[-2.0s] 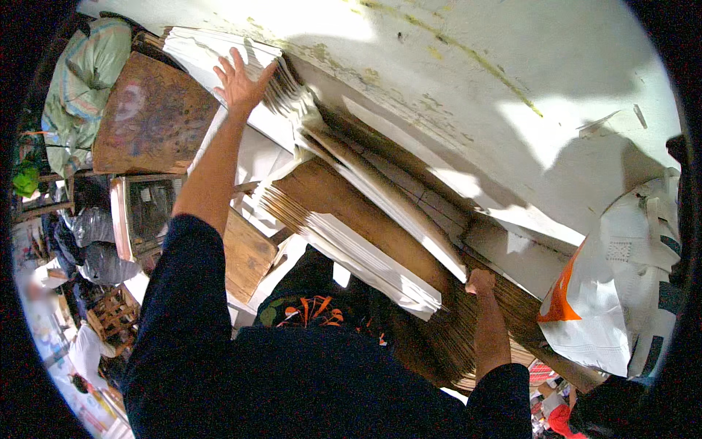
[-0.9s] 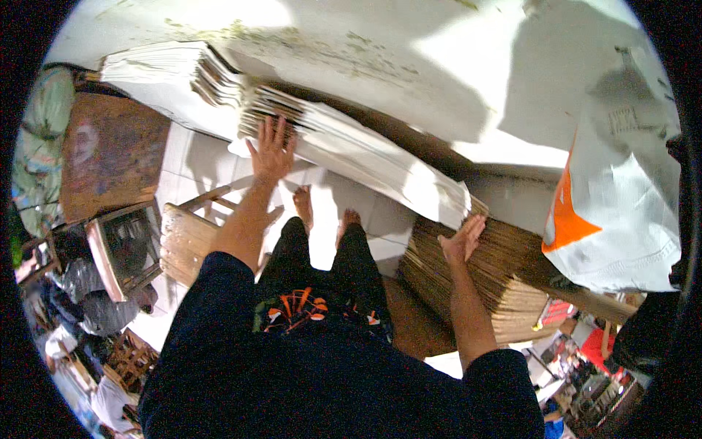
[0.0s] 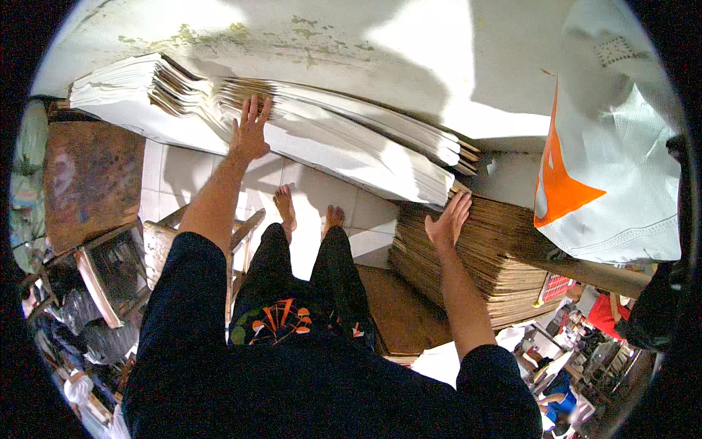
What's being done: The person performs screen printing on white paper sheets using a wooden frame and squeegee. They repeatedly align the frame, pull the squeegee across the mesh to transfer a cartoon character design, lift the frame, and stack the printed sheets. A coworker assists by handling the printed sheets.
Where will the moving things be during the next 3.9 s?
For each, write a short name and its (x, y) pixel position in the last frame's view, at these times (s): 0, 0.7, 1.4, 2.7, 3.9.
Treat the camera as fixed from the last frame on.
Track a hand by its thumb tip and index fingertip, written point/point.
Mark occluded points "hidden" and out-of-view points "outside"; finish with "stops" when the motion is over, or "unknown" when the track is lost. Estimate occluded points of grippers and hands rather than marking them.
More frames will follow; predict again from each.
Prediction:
stack of boards with white printed sheets: (353, 154) (347, 167) (297, 195) (119, 167) (194, 245)
left hand: (261, 144)/(268, 99) (256, 158)/(259, 114) (256, 210)/(249, 204) (222, 231)/(252, 192) (179, 321)/(186, 313)
right hand: (429, 215)/(463, 192) (434, 223)/(452, 207) (410, 268)/(407, 252) unknown

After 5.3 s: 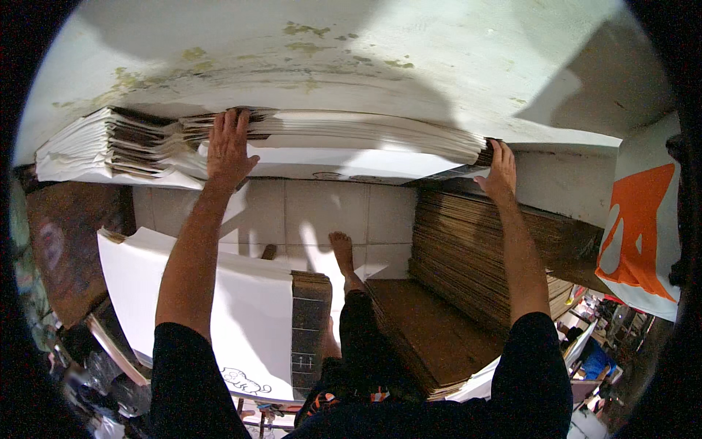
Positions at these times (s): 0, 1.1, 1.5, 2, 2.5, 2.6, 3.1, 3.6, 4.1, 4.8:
stack of boards with white printed sheets: (349, 143) (319, 226) (314, 216) (313, 211) (314, 218) (315, 220) (274, 260) outside outside (169, 433)
left hand: (254, 161)/(244, 110) (218, 236)/(222, 214) (201, 221)/(177, 192) (153, 198)/(172, 189) (151, 196)/(169, 190) (148, 200)/(166, 192) (43, 282)/(52, 259) unknown
right hand: (478, 175)/(493, 138) (457, 241)/(465, 220) (465, 232)/(478, 209) (495, 211)/(479, 199) (494, 229)/(481, 218) (501, 234)/(489, 222) (556, 272)/(550, 256) (629, 379)/(643, 341) unknown

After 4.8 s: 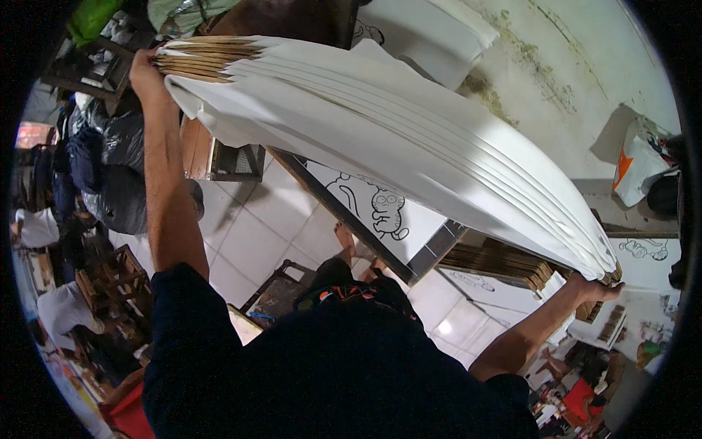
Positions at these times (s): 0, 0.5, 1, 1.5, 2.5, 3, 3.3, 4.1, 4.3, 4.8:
stack of boards with white printed sheets: (389, 143) (440, 175) (369, 218) (392, 145) (373, 168) (372, 192) stops
paint-stained printing table: (342, 372) (342, 372) (342, 372) (342, 372) (342, 372) (342, 372) (293, 362) (282, 345) (283, 346) (233, 355)
left hand: (148, 54)/(159, 49) (125, 60)/(154, 54) (159, 102)/(178, 96) (289, 19)/(283, 39) (310, 88)/(292, 69) (342, 284)/(343, 283) unknown
right hand: (621, 280)/(619, 257) (598, 289)/(601, 266) (563, 271)/(559, 257) (525, 258)/(507, 255) (377, 269)/(386, 281) (259, 324)/(267, 330) (195, 359)/(193, 351) (202, 352)/(205, 341) (203, 349)/(204, 340) (185, 336)/(186, 331)

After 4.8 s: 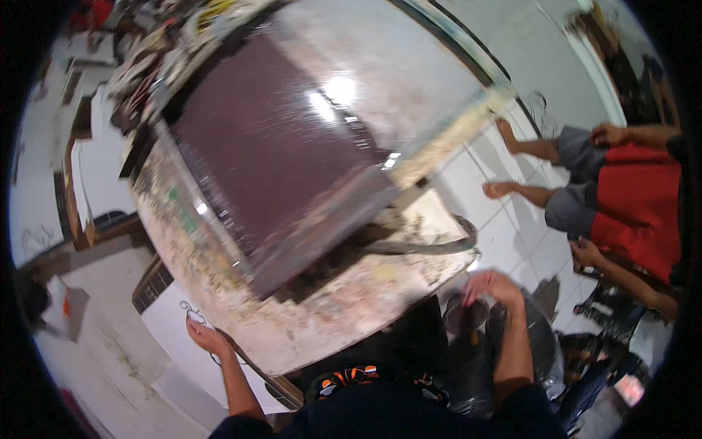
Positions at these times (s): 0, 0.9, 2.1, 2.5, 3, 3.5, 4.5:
wooden screen printing frame: (329, 121) (329, 121) (329, 121) (329, 121) (329, 121) (329, 121) (291, 51)
ink-stained squeegee: (324, 233) (324, 233) (324, 233) (324, 233) (324, 233) (324, 233) (161, 249)
small clear bottle with purple cap: hidden hidden (484, 111) (513, 184) hidden hidden hidden
left hand: (196, 314)/(194, 310) (237, 317)/(225, 314) (253, 285)/(229, 286) (249, 289)/(226, 290) (232, 307)/(220, 307) (241, 314)/(225, 312) (140, 315)/(170, 256)
right hand: (464, 284)/(458, 288) (407, 193)/(401, 178) (450, 104)/(442, 117) (492, 191)/(486, 181) (422, 190)/(418, 179) (399, 201)/(395, 194) (151, 272)/(161, 173)

